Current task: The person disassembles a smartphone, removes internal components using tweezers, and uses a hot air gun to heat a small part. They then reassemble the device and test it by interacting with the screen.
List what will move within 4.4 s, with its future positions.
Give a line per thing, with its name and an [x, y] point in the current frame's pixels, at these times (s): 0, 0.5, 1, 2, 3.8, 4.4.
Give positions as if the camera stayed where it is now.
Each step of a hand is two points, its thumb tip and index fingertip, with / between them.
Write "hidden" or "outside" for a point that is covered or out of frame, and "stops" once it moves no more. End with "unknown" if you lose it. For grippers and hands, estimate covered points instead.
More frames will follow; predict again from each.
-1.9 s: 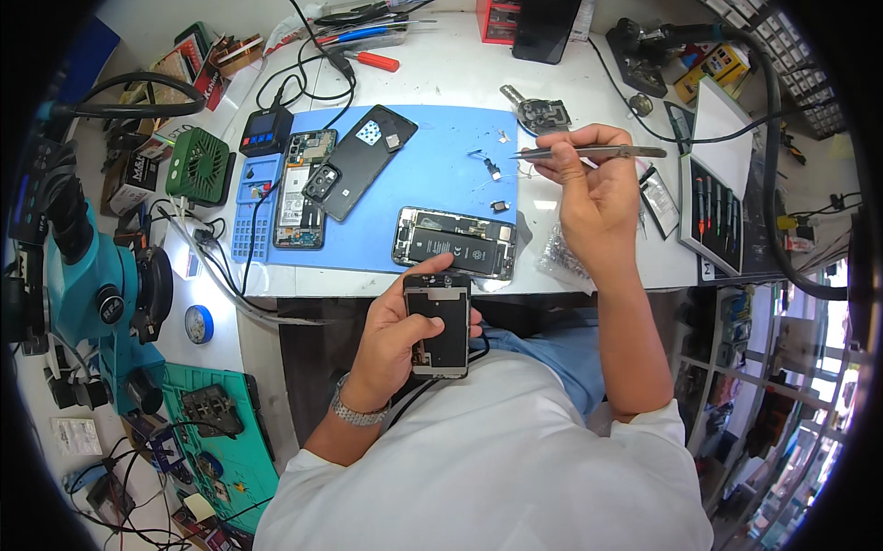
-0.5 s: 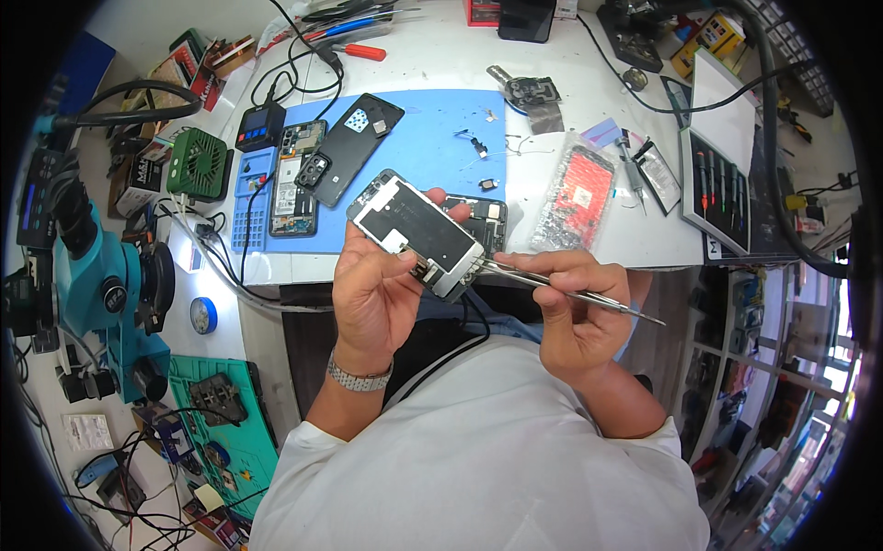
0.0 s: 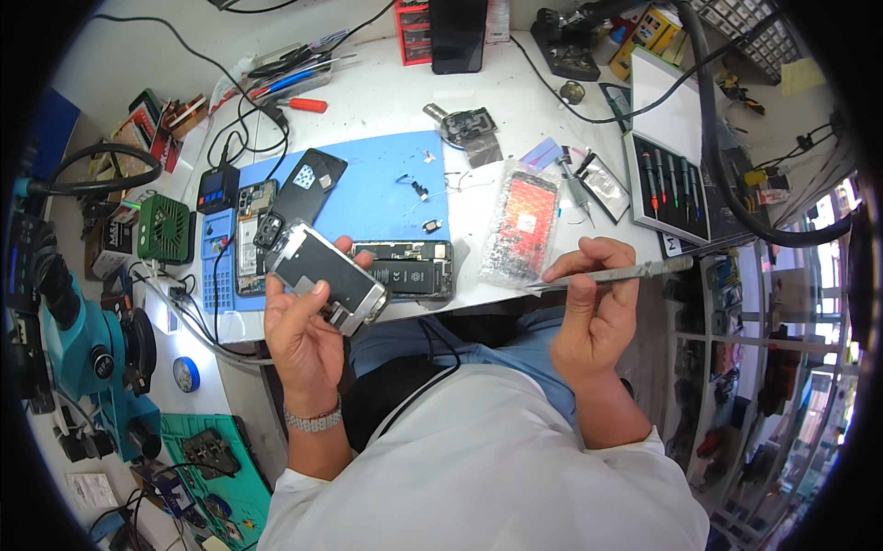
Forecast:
metal tweezers: [614, 274] [588, 240] [587, 216] [596, 230] stops
detached phone screen assembly: [326, 277] [383, 323] [385, 308] [364, 280] [327, 284] [369, 221]
red part in bubble wrap: [521, 225] [521, 225] [521, 225] [531, 197] [701, 208] [701, 208]
left hand: [323, 285]/[311, 240] [377, 331]/[363, 285] [391, 317]/[371, 266] [340, 294]/[320, 238] [351, 299]/[331, 246] [398, 240]/[378, 193]
right hand: [573, 273]/[581, 249] [597, 259]/[603, 250] [594, 230]/[599, 227] [533, 216]/[565, 181] [566, 186]/[575, 186] [483, 210]/[487, 203]

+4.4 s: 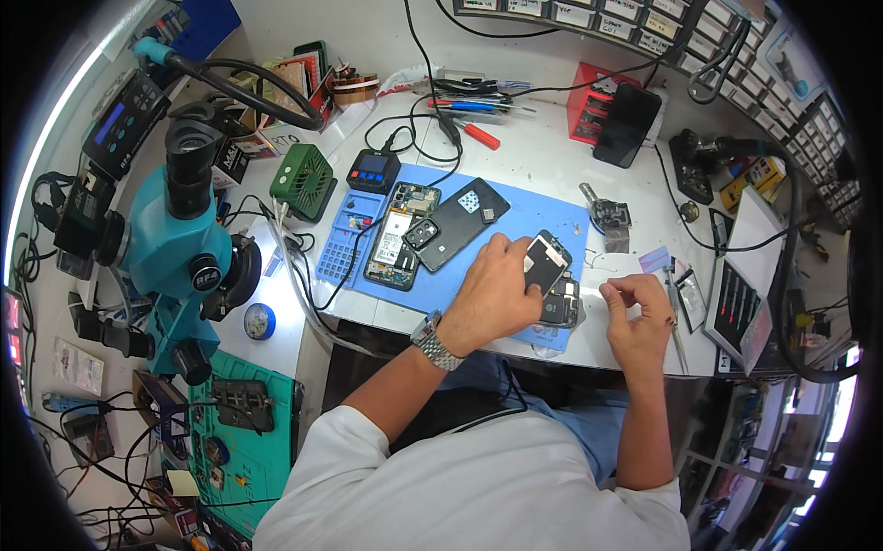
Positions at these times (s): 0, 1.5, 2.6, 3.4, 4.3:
detached phone screen assembly: [542, 267] [528, 298] stops
opened phone with white battery: [402, 236] [374, 221] [388, 230] [403, 267] [396, 288]
black loudspeaker module: [488, 214] [489, 212] [428, 279] [437, 325] [427, 346]
left hand: [531, 287]/[527, 241] [363, 244]/[357, 230] [423, 292]/[379, 227] [425, 321]/[395, 254] [426, 307]/[401, 280]
right hand: [608, 289]/[613, 285] [485, 199]/[490, 176] [445, 265]/[460, 251] [448, 254]/[459, 243] [514, 217]/[516, 209]

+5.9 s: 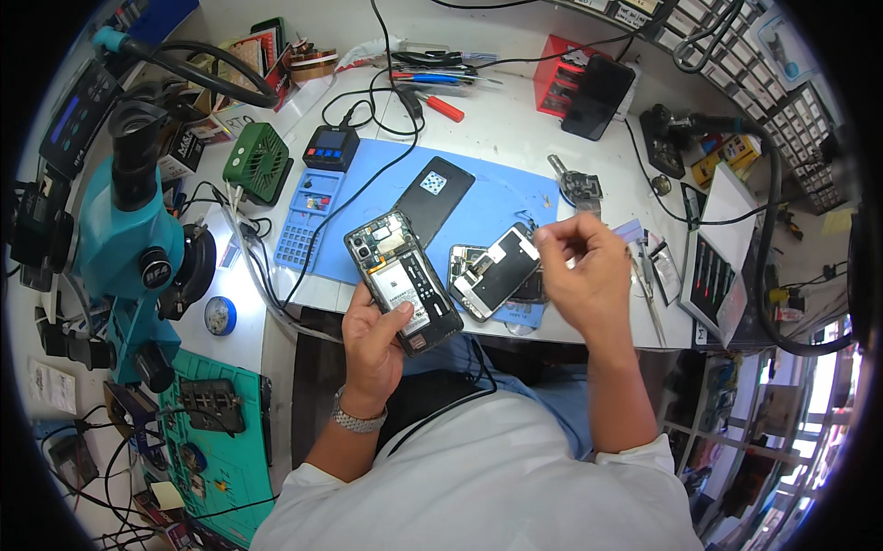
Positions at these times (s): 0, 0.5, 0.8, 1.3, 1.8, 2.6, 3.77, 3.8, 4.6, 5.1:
opened phone with white battery: [403, 281] [408, 290] [407, 303] [407, 309] [420, 316] [410, 321] [381, 247] [381, 249] [407, 233] [506, 118]
black phone back cover: [430, 202] [430, 202] [430, 202] [430, 202] [430, 202] [430, 202] [377, 245] [378, 245] [407, 233] [506, 118]
black motherboard cover with foil flap: [582, 191] [582, 191] [584, 197] [591, 190] [504, 235] [401, 288] hidden hidden hidden hidden
black loudspeaker module: [435, 332] [437, 344] [427, 358] [422, 369] [433, 374] [426, 380] hidden hidden hidden hidden
left hand: [406, 305]/[401, 265] [397, 296]/[401, 269] [393, 294]/[403, 275] [402, 303]/[406, 282] [383, 294]/[418, 284] [378, 295]/[407, 283] [341, 262]/[381, 238] [341, 263]/[381, 239] [390, 208]/[395, 198] [506, 107]/[500, 109]
right hand: [543, 238]/[548, 245] [494, 248]/[502, 245] [590, 186]/[610, 170] [600, 172]/[601, 172] [533, 212]/[530, 204] [429, 241]/[428, 225] [396, 304]/[391, 257] [393, 309]/[389, 261] [462, 233]/[470, 208] [607, 174]/[607, 171]

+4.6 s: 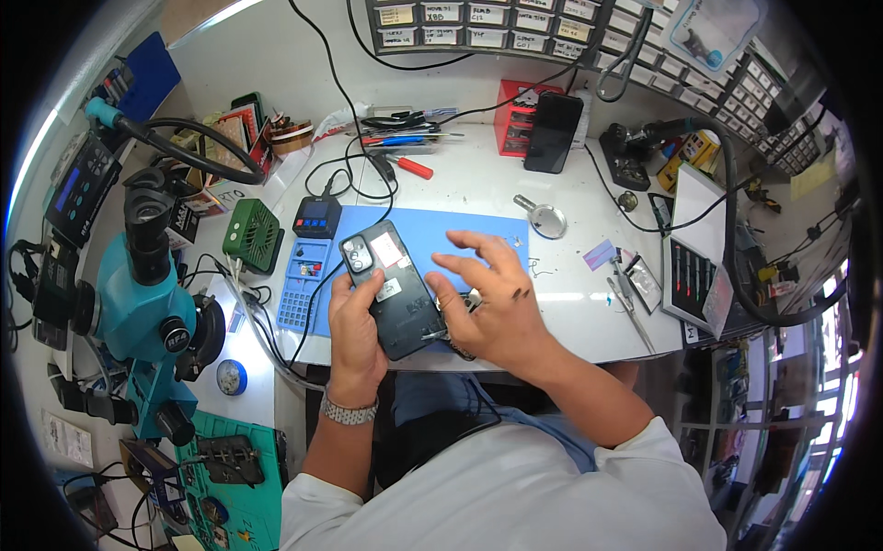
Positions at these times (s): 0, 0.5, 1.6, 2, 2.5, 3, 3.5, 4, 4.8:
detached phone screen assembly: [484, 311] [484, 311] [484, 311] [493, 299] [490, 297] [475, 311] [473, 314] [457, 314] [410, 258]
opened phone with white battery: [392, 289] [471, 167] [480, 154] stops
black phone back cover: [392, 289] [471, 167] [480, 154] stops
opened iPhone body with black battery: [493, 316] [493, 316] [493, 316] [493, 316] [515, 315] [509, 315] [506, 313] [490, 307] [423, 237]
left hand: [374, 269]/[378, 259] [470, 157]/[465, 159] [477, 146]/[459, 135] [507, 309]/[484, 234] [478, 327]/[489, 236] [459, 337]/[488, 246] [462, 340]/[483, 243] [449, 340]/[453, 236] [421, 277]/[370, 208]
right hand: [438, 284]/[443, 261] [568, 205]/[568, 201] [553, 234]/[550, 217] [565, 216]/[562, 208] [563, 219]/[560, 211] [504, 271]/[513, 268] [548, 220]/[551, 220] [534, 229]/[536, 226] [529, 261]/[531, 254]

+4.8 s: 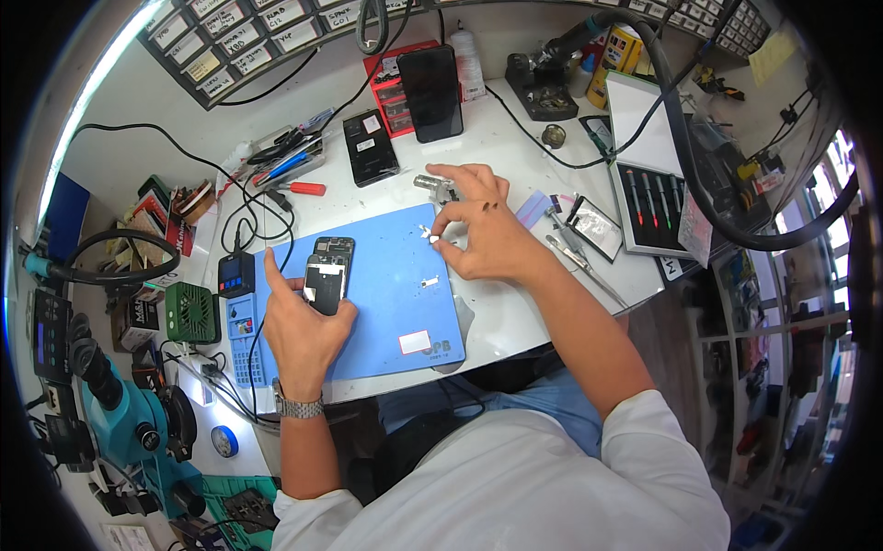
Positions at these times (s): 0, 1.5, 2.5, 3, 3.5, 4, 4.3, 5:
detached phone screen assembly: [324, 287] [371, 291] [387, 298] [388, 312] stops
opened iPhone body with black battery: [333, 259] [323, 283] stops
loose phone battery: [595, 227] hidden [591, 208] [584, 417] [515, 395] hidden hidden hidden
left hand: [340, 303]/[269, 254] [389, 311]/[357, 270] [391, 306]/[367, 279] [466, 409]/[458, 392] [440, 421]/[404, 402] [438, 423]/[402, 403] [433, 425]/[395, 406] [435, 405]/[415, 393]
right hand: [449, 247]/[448, 239] [574, 236]/[583, 198] [578, 205]/[584, 188] [566, 403]/[563, 394] [521, 382]/[521, 382] [499, 314]/[498, 317] [477, 375]/[472, 370] [468, 420]/[459, 412]

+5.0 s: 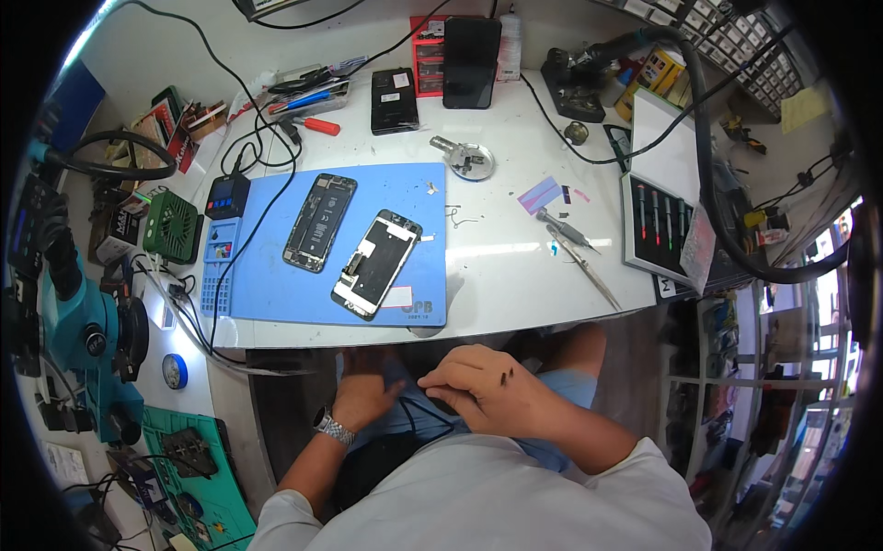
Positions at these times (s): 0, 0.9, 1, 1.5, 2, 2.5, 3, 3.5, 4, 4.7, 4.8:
metal tweezers: [584, 267] [561, 251] [568, 230] [569, 203] [578, 215] stops
detached phone screen assembly: [377, 263] [376, 261] [378, 257] [383, 253] [373, 120] [380, 135] [379, 130] [365, 131] [366, 140] stops
black smartphone: [470, 62] [470, 62] [470, 62] [470, 62] [468, 59] [493, 63] [477, 90] [446, 91] [437, 91] stops
left hand: [399, 379]/[381, 362] [368, 272]/[343, 242] [381, 279]/[348, 236] [392, 279]/[358, 240] [382, 120]/[376, 102] [364, 138]/[384, 110] [365, 137]/[382, 99] [356, 137]/[376, 104] [359, 141]/[377, 115] stops
right hand: [436, 393]/[428, 382] [579, 266]/[579, 253] [586, 245]/[583, 229] [586, 225]/[578, 207] [435, 90]/[500, 68] [458, 89]/[526, 71] [439, 119]/[490, 96] [431, 122]/[460, 108] [421, 149]/[453, 102] [427, 135]/[452, 102] [430, 131]/[453, 103]

